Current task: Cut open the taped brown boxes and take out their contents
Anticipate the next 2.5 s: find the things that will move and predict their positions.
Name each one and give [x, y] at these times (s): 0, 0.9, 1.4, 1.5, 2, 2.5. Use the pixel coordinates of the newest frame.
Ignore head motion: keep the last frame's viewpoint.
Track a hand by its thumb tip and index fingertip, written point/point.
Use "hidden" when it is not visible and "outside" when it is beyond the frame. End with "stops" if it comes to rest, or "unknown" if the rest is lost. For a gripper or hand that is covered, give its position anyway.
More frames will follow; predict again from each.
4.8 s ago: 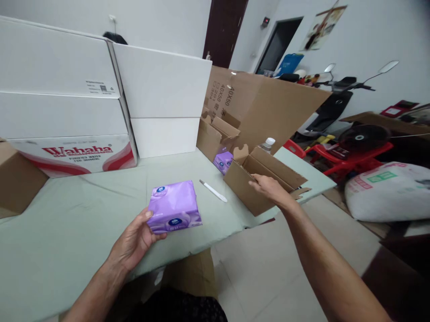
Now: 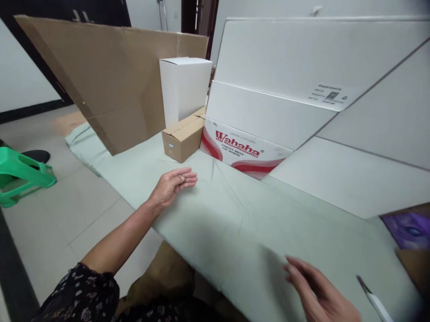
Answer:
taped brown cardboard box: [183, 138] [183, 138] [187, 138] [186, 139] [188, 191] [262, 238]
left hand: [187, 177]/[191, 171] [203, 200]/[208, 193] [189, 147]/[163, 124] [187, 143]/[163, 122] [174, 205]/[153, 161] [243, 247]/[241, 195]
right hand: [275, 257]/[273, 252] [237, 192]/[234, 199] unknown

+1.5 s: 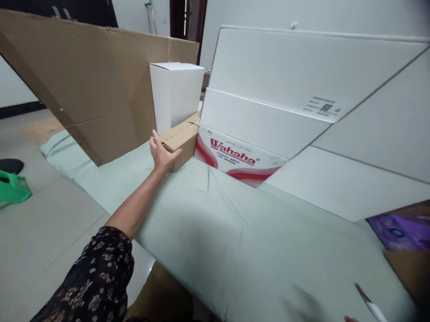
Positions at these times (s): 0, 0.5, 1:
taped brown cardboard box: [179, 145] [193, 212] [298, 283]
left hand: [181, 151]/[154, 129] [169, 225]/[143, 176] [247, 271]/[240, 209]

